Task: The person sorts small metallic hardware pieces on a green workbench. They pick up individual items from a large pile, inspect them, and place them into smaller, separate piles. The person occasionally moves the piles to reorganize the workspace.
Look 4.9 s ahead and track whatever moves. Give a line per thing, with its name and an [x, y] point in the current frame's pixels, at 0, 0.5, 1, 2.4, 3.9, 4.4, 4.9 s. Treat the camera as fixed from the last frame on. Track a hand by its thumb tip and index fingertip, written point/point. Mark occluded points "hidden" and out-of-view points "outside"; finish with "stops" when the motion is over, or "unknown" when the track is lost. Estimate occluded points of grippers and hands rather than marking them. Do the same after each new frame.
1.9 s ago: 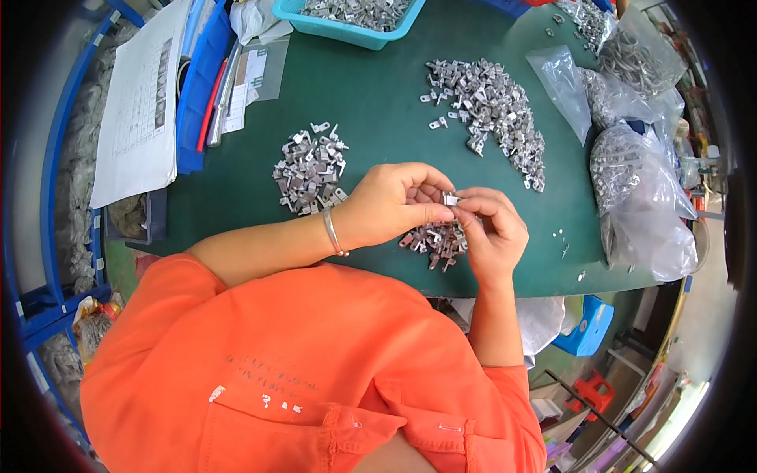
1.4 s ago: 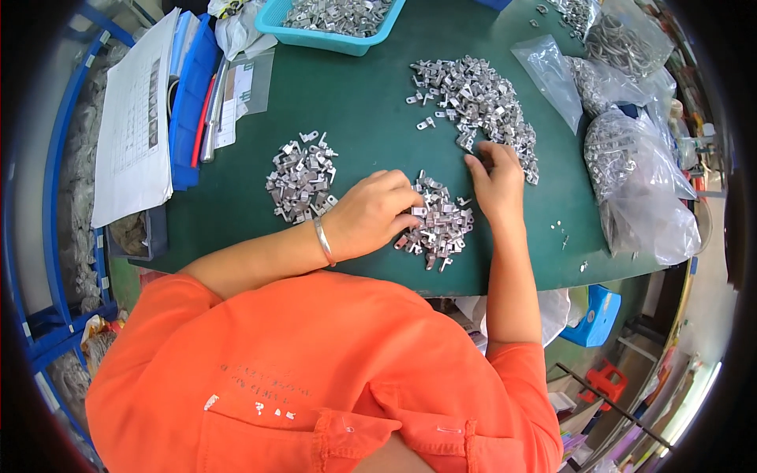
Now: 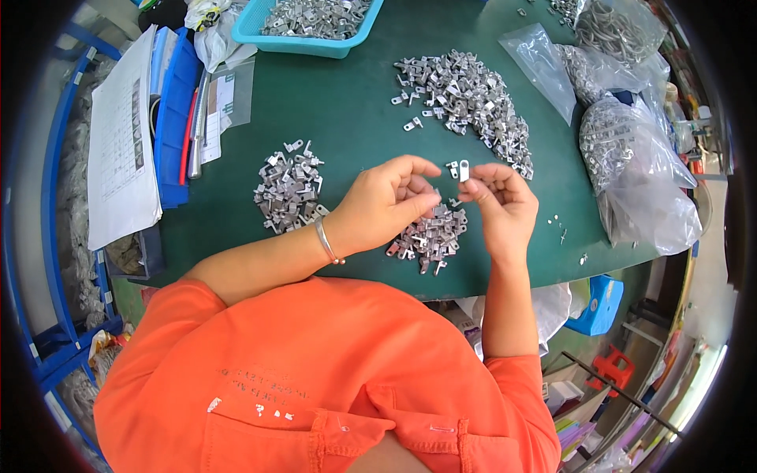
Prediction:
small silver metal bracket: [452, 168] [457, 167] [470, 192] hidden hidden hidden hidden
small silver metal bracket: hidden hidden hidden hidden [430, 133] [410, 182] [385, 189]
small silver metal bracket: hidden hidden hidden hidden [396, 119] [396, 119] [400, 134]
left hand: [433, 197]/[438, 185] [290, 163]/[299, 158] [417, 198]/[431, 173] [382, 178]/[382, 165] [390, 196]/[394, 190] [403, 187]/[407, 179] [379, 198]/[380, 158]
right hand: [466, 182]/[470, 170] [462, 171]/[465, 166] [478, 192]/[463, 190] [439, 135]/[428, 127] [434, 136]/[428, 132] [424, 185]/[417, 179] [411, 130]/[406, 124]

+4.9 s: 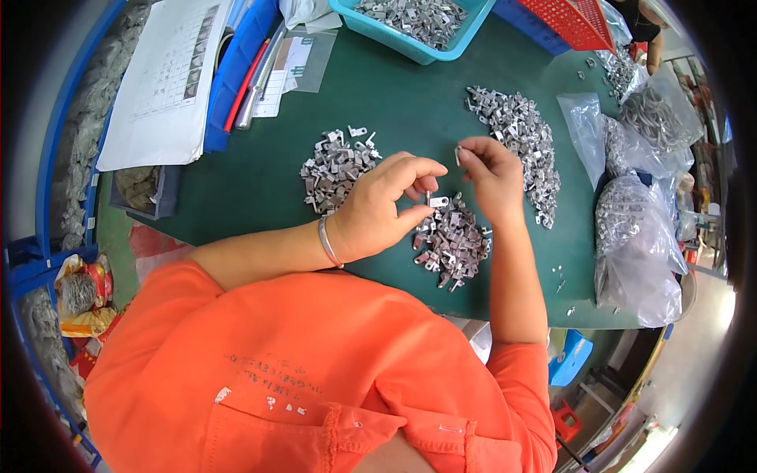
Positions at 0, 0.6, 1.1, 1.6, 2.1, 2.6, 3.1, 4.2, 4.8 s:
small silver metal bracket: [458, 155] [481, 228] hidden hidden hidden hidden hidden hidden hidden
small silver metal bracket: hidden hidden [493, 168] [473, 222] [456, 224] hidden hidden hidden hidden
left hand: [428, 208]/[444, 173] [447, 242]/[457, 236] [438, 230]/[446, 228] [466, 219]/[470, 212] [453, 225]/[460, 220] [458, 238]/[459, 228] [450, 238]/[453, 228] [446, 227]/[452, 225] [469, 239]/[474, 227]
right hand: [466, 154]/[463, 147] [484, 236]/[486, 231] [501, 173]/[502, 166] [489, 231]/[487, 226] [505, 191]/[499, 186] [499, 189]/[494, 178] [493, 195]/[495, 184] [494, 197]/[494, 189] [489, 238]/[494, 232]

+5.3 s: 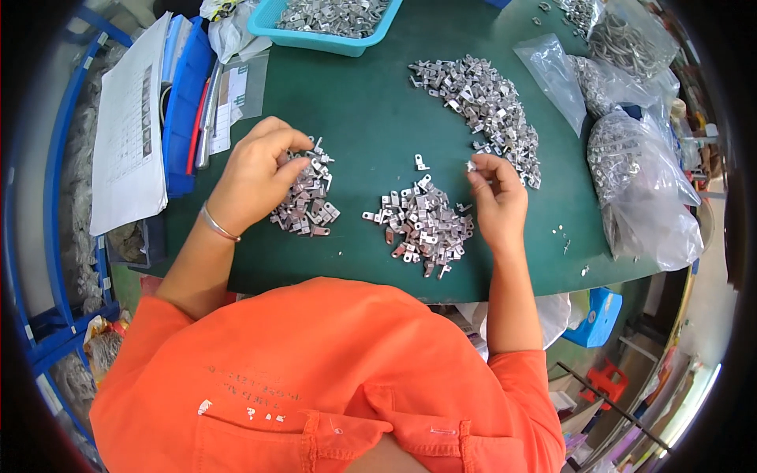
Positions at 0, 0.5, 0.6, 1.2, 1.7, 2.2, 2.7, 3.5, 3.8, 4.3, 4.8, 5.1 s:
small silver metal bracket: [471, 166] [437, 196] [401, 181] hidden hidden hidden hidden hidden hidden hidden hidden hidden
small silver metal bracket: hidden hidden hidden hidden hidden hidden hidden [523, 179] [503, 184] hidden hidden hidden
left hand: [306, 162]/[310, 152] [428, 203]/[434, 188] [392, 183]/[398, 174] [345, 172]/[351, 167] [397, 216]/[405, 212] [440, 207]/[445, 194] [422, 217]/[431, 208] [426, 223]/[435, 218] [424, 210]/[434, 206] [409, 193]/[413, 186] [295, 163]/[292, 161] [294, 153]/[291, 152]
right hand: [471, 175]/[477, 158] [456, 204]/[460, 191] [452, 185]/[453, 176] [475, 184]/[464, 185] [489, 148]/[487, 138] [463, 205]/[460, 201] [486, 170]/[482, 161] [524, 184]/[527, 184] [510, 189]/[506, 191] [473, 191]/[475, 187] [508, 159]/[503, 149] [493, 181]/[488, 167]

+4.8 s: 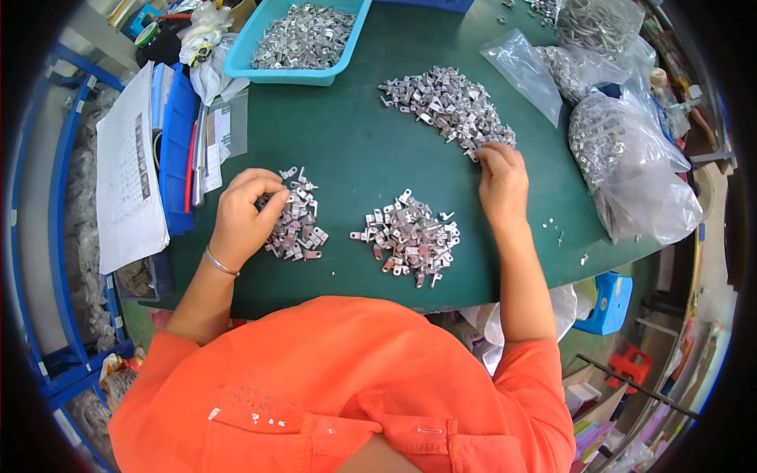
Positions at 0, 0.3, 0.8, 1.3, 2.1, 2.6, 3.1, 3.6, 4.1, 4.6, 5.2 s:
small silver metal bracket: hidden hidden hidden hidden hidden hidden hidden hidden [417, 246] [406, 255] [331, 231]
small silver metal bracket: hidden hidden hidden hidden hidden hidden hidden [363, 246] [396, 268] [399, 267] hidden
left hand: [283, 193]/[279, 192] [280, 184]/[277, 183] [282, 181]/[297, 177] [270, 193]/[271, 190] [344, 239]/[347, 235] [373, 256]/[380, 243] [376, 254]/[371, 246] [361, 249]/[359, 243] [389, 259]/[393, 257] [397, 251]/[404, 250] [317, 219]/[325, 212]
right hand: [487, 162]/[481, 153] [475, 186]/[467, 174] [476, 192]/[476, 182] [479, 204]/[477, 204] [478, 179]/[481, 178] [409, 258]/[408, 249] [410, 265]/[407, 258] [391, 263]/[388, 257] [429, 242]/[421, 246] [419, 248]/[412, 249] [372, 224]/[371, 218]

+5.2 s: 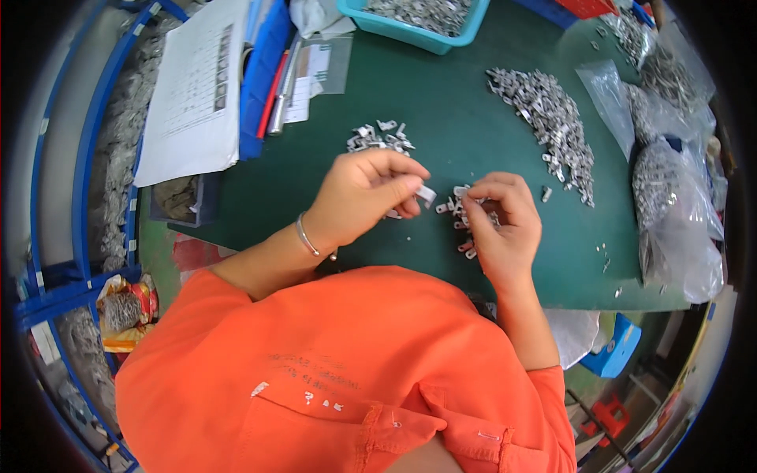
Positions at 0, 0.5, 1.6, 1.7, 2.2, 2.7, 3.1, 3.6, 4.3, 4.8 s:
small silver metal bracket: [426, 194] [410, 173] hidden hidden hidden hidden hidden hidden hidden hidden
small silver metal bracket: hidden hidden hidden hidden hidden hidden hidden [554, 193] [486, 174] hidden
left hand: [415, 178]/[423, 174] [397, 177]/[405, 168] [486, 227]/[495, 219] [483, 223]/[493, 215] [474, 216]/[483, 209] [484, 214]/[492, 208] [494, 213]/[504, 208] [491, 208]/[499, 200] [464, 178]/[470, 172] [350, 154]/[354, 146]
right hand: [466, 199]/[469, 192] [423, 177]/[415, 168] [544, 227]/[544, 219] [566, 252]/[566, 245] [487, 330]/[478, 322] [487, 318]/[475, 311] [493, 364]/[482, 375] [561, 197]/[557, 189] [542, 200]/[546, 194] [539, 187]/[545, 180]

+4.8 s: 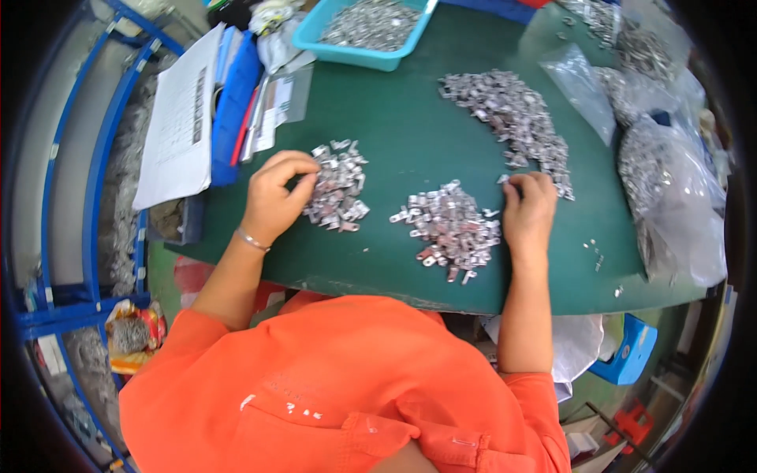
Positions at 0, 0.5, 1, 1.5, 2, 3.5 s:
small silver metal bracket: [504, 180] [493, 195] hidden hidden hidden hidden
small silver metal bracket: hidden hidden [511, 160] [484, 188] hidden hidden
left hand: [308, 174]/[311, 166] [472, 218]/[475, 183] [451, 213]/[459, 214] [458, 204]/[460, 192] [452, 208]/[460, 205] [457, 216]/[465, 206]
right hand: [510, 187]/[515, 179] [491, 204]/[511, 204] [518, 162]/[521, 155] [494, 199]/[491, 192] [516, 168]/[517, 162] [535, 164]/[537, 159]

